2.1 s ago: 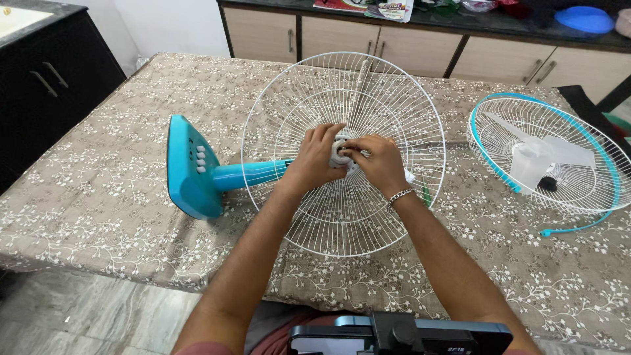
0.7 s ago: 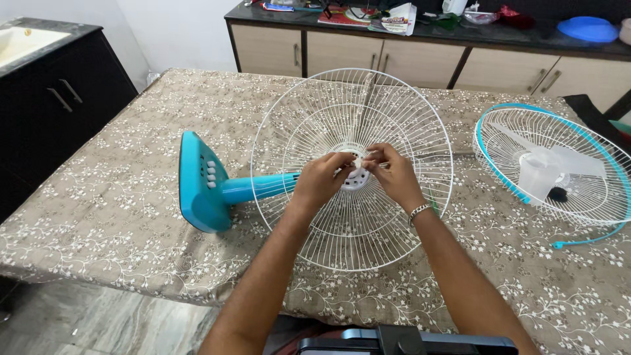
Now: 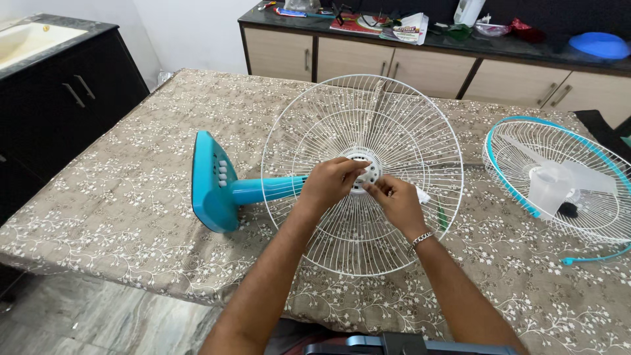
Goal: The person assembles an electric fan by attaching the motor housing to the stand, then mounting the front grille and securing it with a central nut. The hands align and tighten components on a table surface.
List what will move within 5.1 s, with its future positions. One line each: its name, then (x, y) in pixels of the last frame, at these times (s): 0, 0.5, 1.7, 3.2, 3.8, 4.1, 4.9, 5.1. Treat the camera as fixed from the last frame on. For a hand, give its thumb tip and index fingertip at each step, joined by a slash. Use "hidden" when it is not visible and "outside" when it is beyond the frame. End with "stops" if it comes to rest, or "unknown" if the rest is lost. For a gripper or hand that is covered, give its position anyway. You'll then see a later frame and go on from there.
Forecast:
white plastic lock nut: (366, 177) (367, 172) (361, 178) (349, 170) (354, 174) stops
left hand: (362, 171)/(368, 163) (362, 169)/(365, 163) (361, 176)/(365, 170) (354, 182)/(344, 153) (368, 184)/(360, 153) (368, 183)/(361, 148) (360, 189)/(358, 144) (368, 183)/(362, 137)
right hand: (364, 188)/(374, 194) (362, 186)/(363, 159) (353, 197)/(367, 188) (361, 174)/(357, 167) (363, 171)/(356, 163) (363, 172)/(358, 163) (363, 169)/(358, 161) (362, 167)/(363, 157)

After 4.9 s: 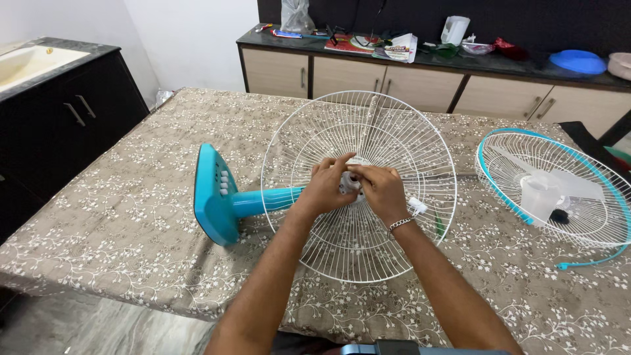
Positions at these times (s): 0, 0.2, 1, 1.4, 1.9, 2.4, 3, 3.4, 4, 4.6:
left hand: (357, 197)/(354, 153) (365, 191)/(357, 147) (355, 190)/(355, 147) (340, 177)/(341, 144) (364, 194)/(353, 151) (345, 187)/(340, 149) (360, 193)/(348, 160) (351, 198)/(350, 150) (367, 191)/(345, 157) (358, 190)/(353, 155)

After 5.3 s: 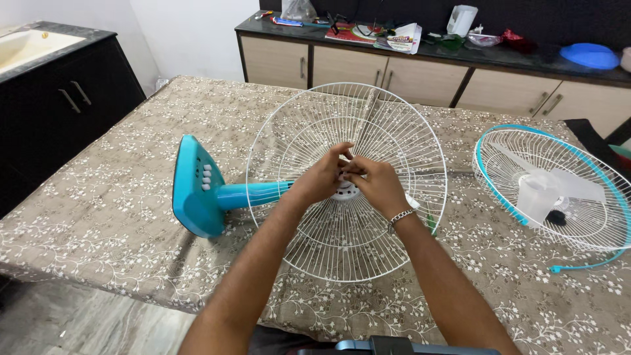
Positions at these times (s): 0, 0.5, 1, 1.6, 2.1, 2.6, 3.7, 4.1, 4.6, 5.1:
left hand: (345, 177)/(350, 144) (353, 188)/(335, 156) (343, 191)/(345, 151) (352, 191)/(333, 156) (354, 179)/(331, 154) (352, 192)/(342, 157) (347, 193)/(345, 171) (337, 192)/(346, 171) (354, 190)/(332, 167) (353, 182)/(333, 164)

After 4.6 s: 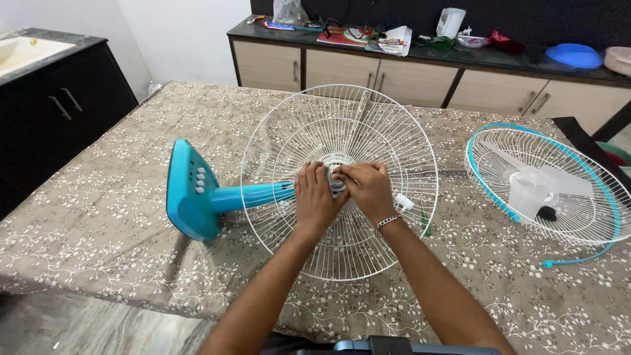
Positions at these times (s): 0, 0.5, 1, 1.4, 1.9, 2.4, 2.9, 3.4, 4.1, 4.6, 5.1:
left hand: (347, 190)/(324, 167) (346, 182)/(326, 164) (344, 185)/(326, 165) (345, 182)/(329, 163) (341, 199)/(343, 165) (333, 196)/(341, 166) (349, 192)/(324, 171) (316, 176)/(286, 153) (254, 150)/(253, 155) (250, 155)/(248, 160) (328, 200)/(329, 168)
right hand: (339, 176)/(339, 170) (339, 176)/(337, 171) (339, 177)/(338, 173) (340, 176)/(337, 171) (339, 176)/(339, 171) (338, 178)/(338, 171) (337, 175)/(338, 170) (337, 179)/(339, 173) (343, 186)/(345, 180) (402, 164)/(438, 142) (422, 163)/(435, 148)

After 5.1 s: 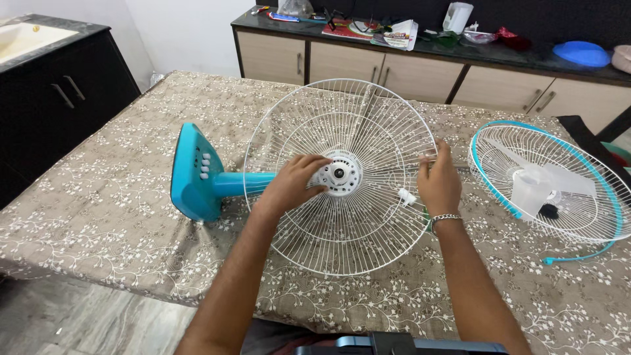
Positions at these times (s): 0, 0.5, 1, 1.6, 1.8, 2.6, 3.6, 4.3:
left hand: (329, 193)/(331, 161) (335, 191)/(339, 167) (330, 184)/(337, 159) (335, 179)/(329, 161) (337, 179)/(328, 163) (336, 180)/(342, 157) (336, 186)/(340, 161) (338, 169)/(330, 162)
right hand: (424, 157)/(436, 143) (336, 187)/(333, 171) (334, 173)/(337, 167) stops

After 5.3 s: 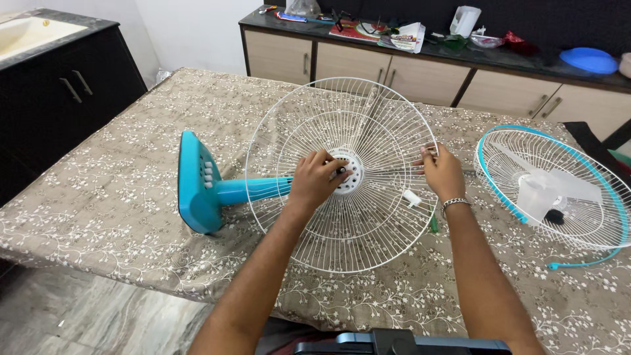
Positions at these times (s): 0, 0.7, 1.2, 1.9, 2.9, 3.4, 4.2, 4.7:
right hand: (421, 146)/(421, 152) (420, 140)/(418, 147) (416, 135)/(415, 140) (420, 140)/(418, 145) (418, 134)/(416, 139) (416, 129)/(416, 134) (338, 181)/(337, 172) (346, 176)/(345, 167)

